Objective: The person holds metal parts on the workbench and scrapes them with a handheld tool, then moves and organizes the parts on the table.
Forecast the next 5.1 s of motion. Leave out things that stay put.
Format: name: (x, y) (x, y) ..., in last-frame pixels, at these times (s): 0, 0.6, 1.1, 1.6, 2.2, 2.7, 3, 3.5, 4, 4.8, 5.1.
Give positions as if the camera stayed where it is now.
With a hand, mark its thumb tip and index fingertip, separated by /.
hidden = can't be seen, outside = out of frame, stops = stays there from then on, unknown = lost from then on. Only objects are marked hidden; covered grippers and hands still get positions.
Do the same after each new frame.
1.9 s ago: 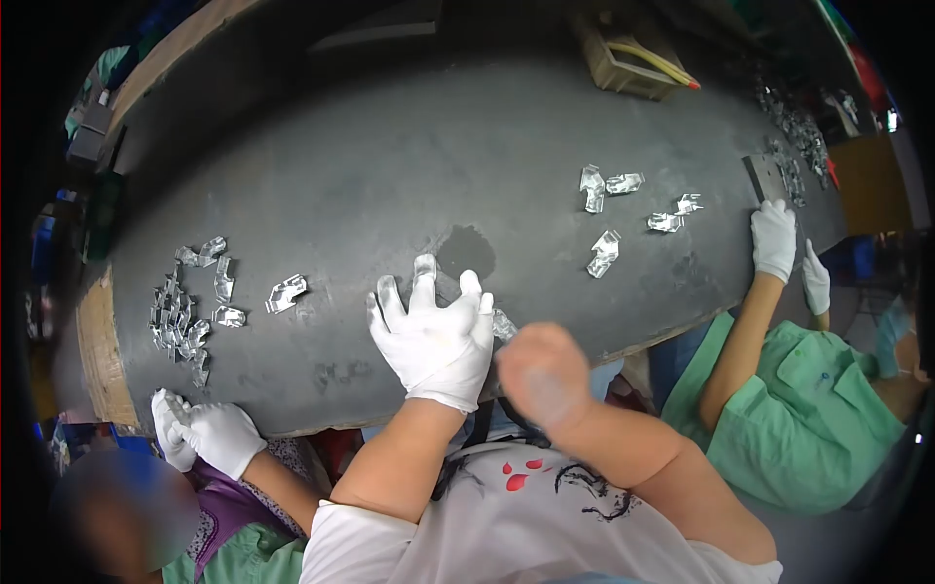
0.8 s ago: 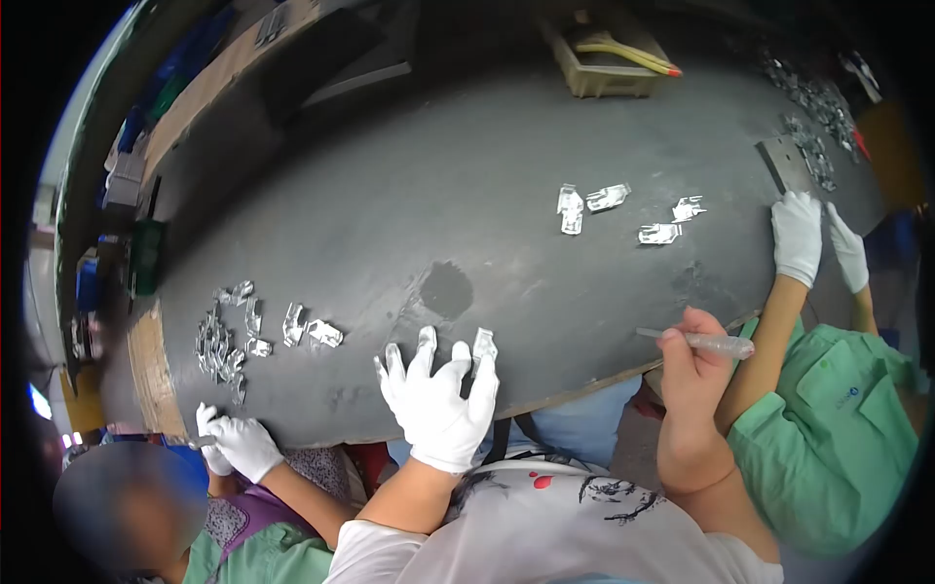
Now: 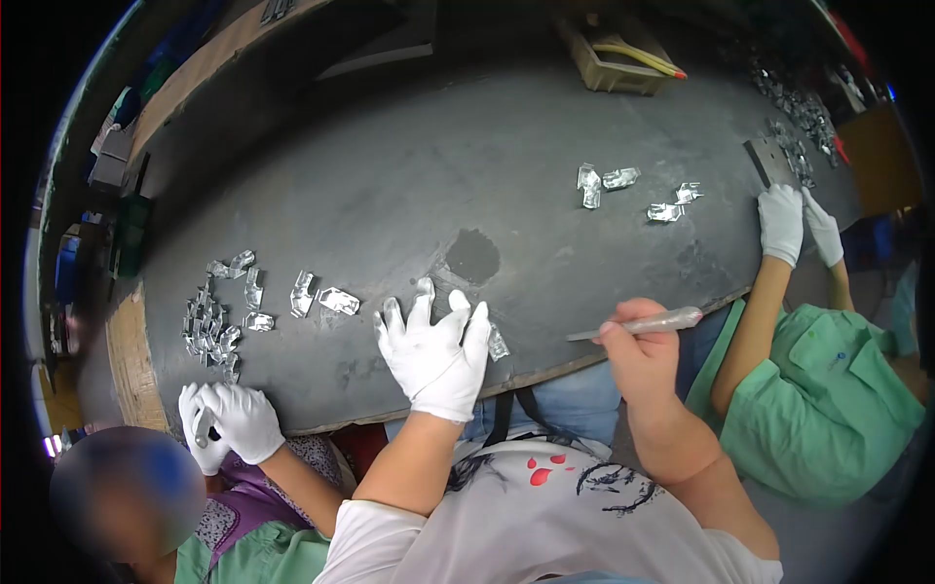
metal scraper with plastic-wrapped handle: (643, 326) (529, 361) (569, 349) (577, 286) (450, 415) (677, 333) (678, 331) (674, 305) (604, 283) (592, 331) (587, 340)
shiny metal bracket: (495, 342) (501, 329) (505, 330) (504, 330) (503, 331) (368, 262) (297, 225) stops
shiny metal bracket: (589, 185) (589, 185) (589, 185) (589, 185) (589, 185) (589, 185) (589, 185) (529, 313) stops
left hand: (478, 314)/(461, 306) (479, 305)/(468, 290) (478, 304)/(470, 288) (482, 304)/(471, 289) (480, 306)/(470, 291) (368, 267)/(353, 254) (587, 172)/(562, 141) (515, 287)/(500, 281) (517, 283)/(504, 268) stops
right hand: (602, 330)/(616, 305) (497, 344)/(497, 327) (520, 350)/(529, 328) (545, 303)/(551, 292) (477, 387)/(465, 377) (635, 317)/(646, 310) (640, 313)/(653, 301) (631, 300)/(641, 289) (552, 286)/(557, 268) (549, 326)/(556, 307) (542, 327)/(551, 311)

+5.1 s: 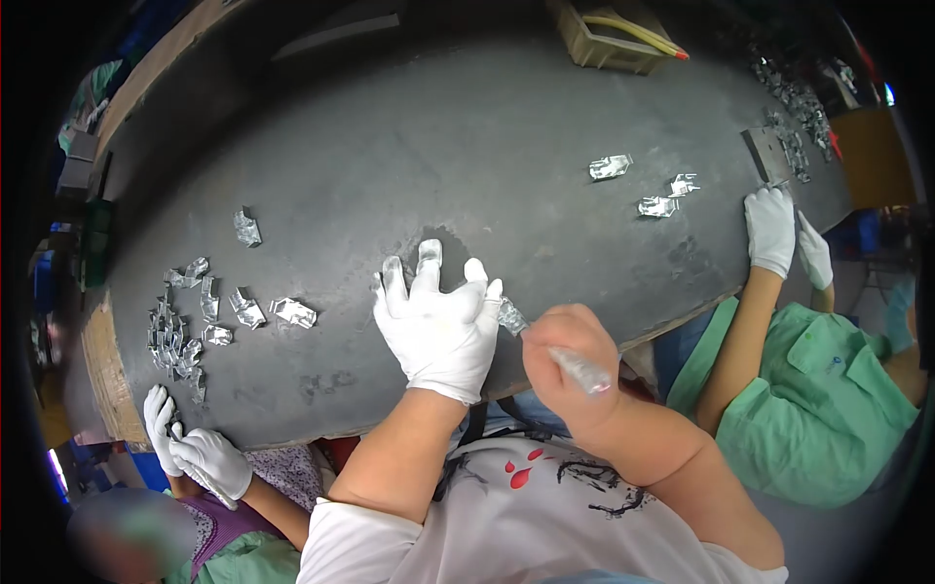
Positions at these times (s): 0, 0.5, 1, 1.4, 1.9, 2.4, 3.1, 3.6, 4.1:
metal scraper with plastic-wrapped handle: (570, 364) (598, 307) (447, 403) (688, 308) (644, 209) (698, 156) (560, 240) (504, 265) (589, 253)
shiny metal bracket: (510, 317) (510, 317) (508, 314) (451, 319) hidden hidden hidden hidden hidden
shiny metal bracket: (609, 166) (609, 166) (609, 166) (609, 166) (609, 166) (472, 248) (479, 291) (471, 341) (476, 336)
shiny metal bracket: (682, 184) (682, 184) (682, 184) (682, 184) (682, 184) (682, 184) (557, 220) (529, 280) (572, 257)
shiny metal bracket: (657, 207) (657, 207) (657, 207) (657, 207) (657, 207) (657, 207) (586, 285) hidden hidden
shiny metal bracket: hidden (662, 212) (662, 212) (662, 212) (672, 187) (680, 168) (657, 204) stops
left hand: (490, 288)/(475, 271) (491, 289)/(476, 272) (485, 288)/(472, 275) (422, 290)/(418, 257) (610, 176)/(589, 131) (478, 258)/(451, 239) (476, 257)/(456, 248) (458, 306)/(442, 292) (458, 307)/(445, 293)
right hand: (518, 346)/(528, 332) (540, 321)/(548, 312) (492, 359)/(482, 354) (653, 298)/(660, 284) (648, 221)/(657, 199) (698, 178)/(691, 173) (577, 234)/(577, 232) (533, 274)/(527, 253) (569, 275)/(600, 249)

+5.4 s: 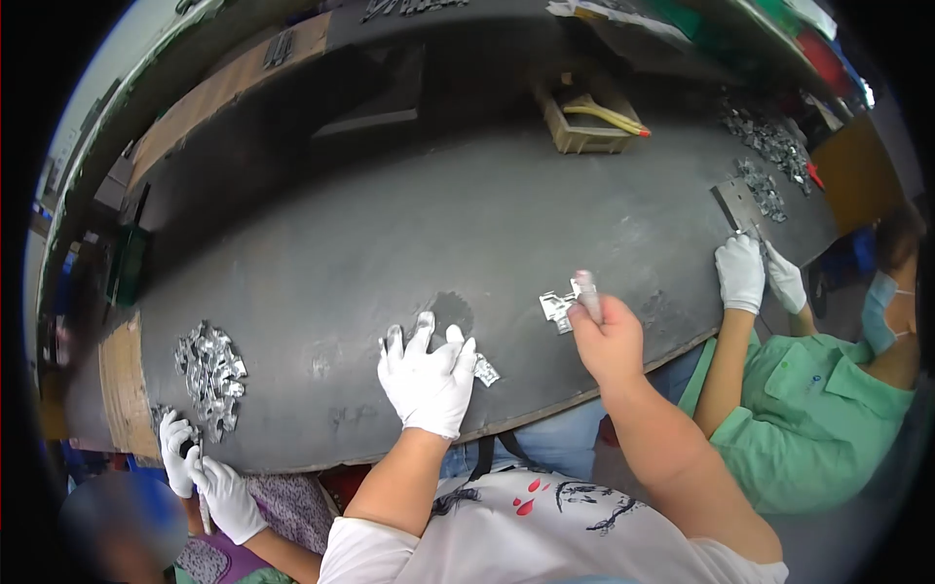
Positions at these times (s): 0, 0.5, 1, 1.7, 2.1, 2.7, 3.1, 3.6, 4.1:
metal scraper with plastic-wrapped handle: (590, 299) (553, 363) (538, 358) (509, 410) (581, 332) (465, 431) (649, 362) (643, 360) (532, 378)
shiny metal bracket: (484, 369) (482, 369) (482, 369) (483, 367) (483, 366) (483, 363) (369, 346) (245, 319) (245, 319)
shiny metal bracket: (555, 310) (555, 310) (555, 310) (555, 310) (555, 310) (555, 310) (555, 310) (518, 346) (490, 369)
left hand: (466, 347)/(456, 344) (465, 345)/(457, 335) (466, 349)/(453, 334) (466, 346)/(453, 333) (467, 344)/(456, 334) (467, 343)/(453, 337) (355, 336)/(345, 318) (507, 321)/(499, 311) (473, 347)/(467, 337)
right hand: (569, 312)/(580, 293) (512, 371)/(518, 355) (490, 362)/(497, 356) (487, 395)/(487, 388) (552, 319)/(562, 316) (467, 398)/(469, 396) (622, 361)/(643, 335) (608, 359)/(622, 337) (501, 375)/(503, 366)

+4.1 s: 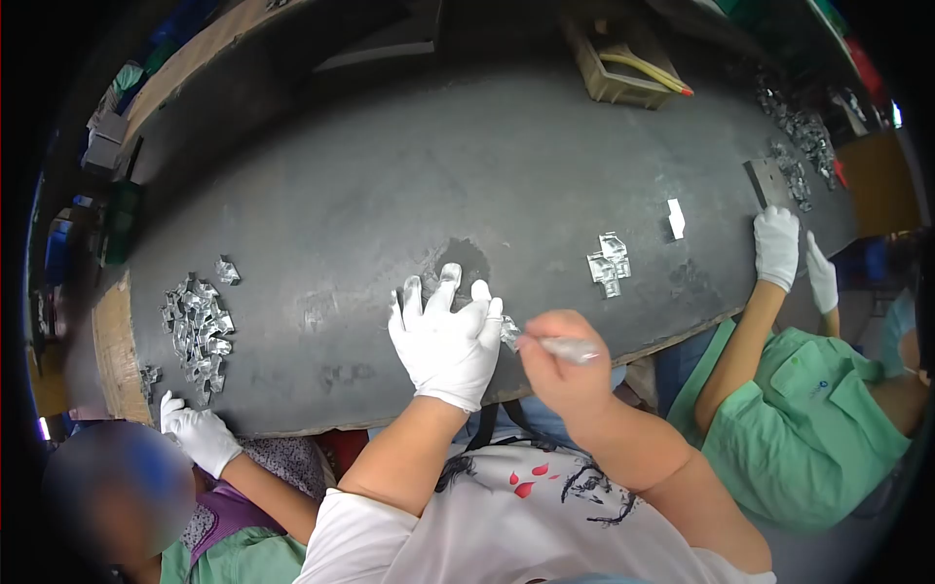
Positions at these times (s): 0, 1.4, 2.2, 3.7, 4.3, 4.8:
metal scraper with plastic-wrapped handle: (558, 346) (584, 297) (588, 384) (556, 368) (610, 352) (609, 328)
shiny metal bracket: (508, 331) (509, 333) (512, 331) (274, 262) stops
shiny metal bracket: (603, 274) (603, 274) (603, 274) (519, 336) stops
right hand: (522, 341)/(526, 331) (559, 312)/(568, 299) (540, 365)/(539, 358) (521, 353)/(527, 344) (577, 352)/(593, 338) (564, 310)/(581, 290)

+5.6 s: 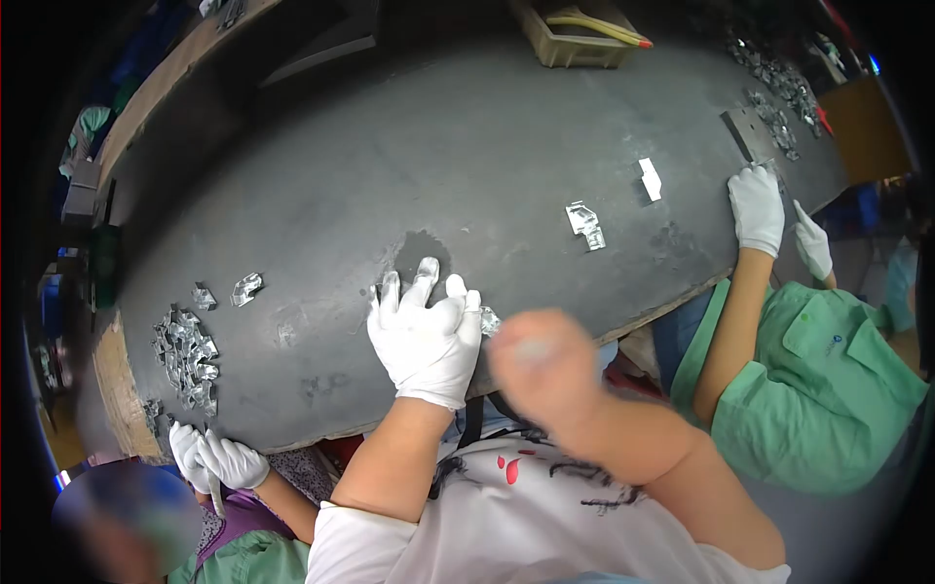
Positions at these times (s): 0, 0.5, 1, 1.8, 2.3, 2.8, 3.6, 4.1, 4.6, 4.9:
metal scraper with plastic-wrapped handle: (526, 352) (681, 320) (687, 312) (572, 286) (608, 304) (582, 327) (469, 399) (695, 186) (528, 249) (603, 264)
shiny metal bracket: (488, 321) (246, 293) stops
shiny metal bracket: (586, 225) (586, 225) (535, 274) (505, 310) (507, 307) (509, 306) (504, 310) (272, 279) stops
shiny metal bracket: hidden hidden (678, 191) (678, 191) (678, 191) (678, 191) (678, 191) (674, 185) (551, 222) (549, 222)
left hand: (466, 299)/(455, 292) (405, 256)/(393, 245) (528, 242)/(518, 233) (487, 282)/(472, 265) (489, 281)/(473, 265) (485, 278)/(475, 266) (487, 279)/(474, 268) (380, 312)/(370, 280) (419, 317)/(407, 293) (544, 283)/(513, 226)
right hand: (497, 355)/(499, 335) (650, 314)/(667, 302) (647, 304)/(666, 300) (525, 298)/(537, 286) (571, 307)/(589, 290) (546, 311)/(564, 295) (484, 366)/(477, 352) (677, 186)/(693, 185) (535, 260)/(535, 239) (595, 279)/(600, 262)

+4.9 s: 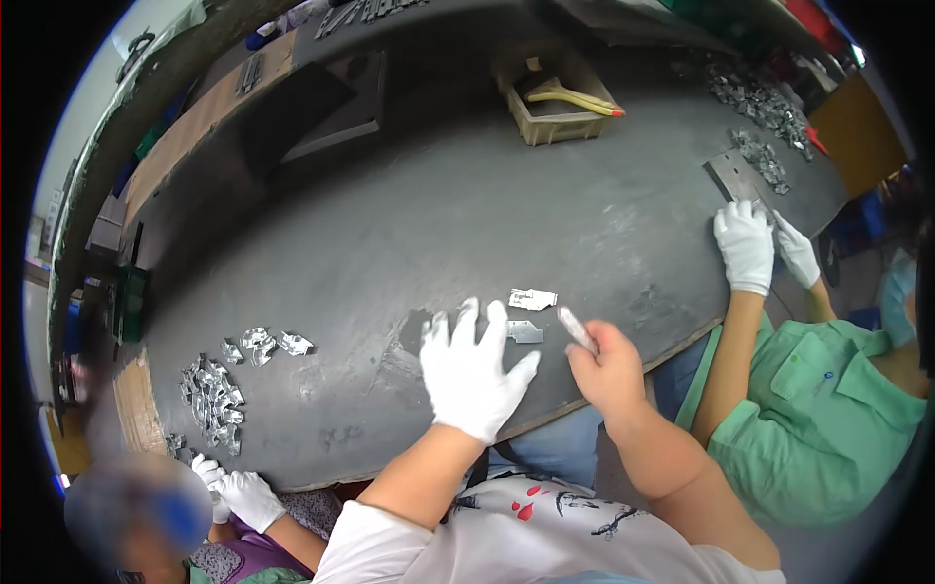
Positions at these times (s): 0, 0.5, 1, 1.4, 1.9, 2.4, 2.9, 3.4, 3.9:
metal scraper with plastic-wrapped handle: (580, 333) (637, 365) (531, 372) (482, 395) (528, 366) (512, 395) (543, 354) (472, 423) (583, 410)
shiny metal bracket: (523, 333) (463, 378) (474, 377) stops
left hand: (524, 354)/(494, 307) (431, 366)/(411, 357) (454, 355)/(442, 344) stops
right hand: (572, 347)/(578, 331) (602, 379)/(617, 354) (493, 385)/(501, 365) (462, 375)/(464, 368) (490, 374)/(497, 361) (480, 388)/(480, 381) (507, 363)/(513, 342) (460, 409)/(451, 397) (525, 387)/(532, 384)

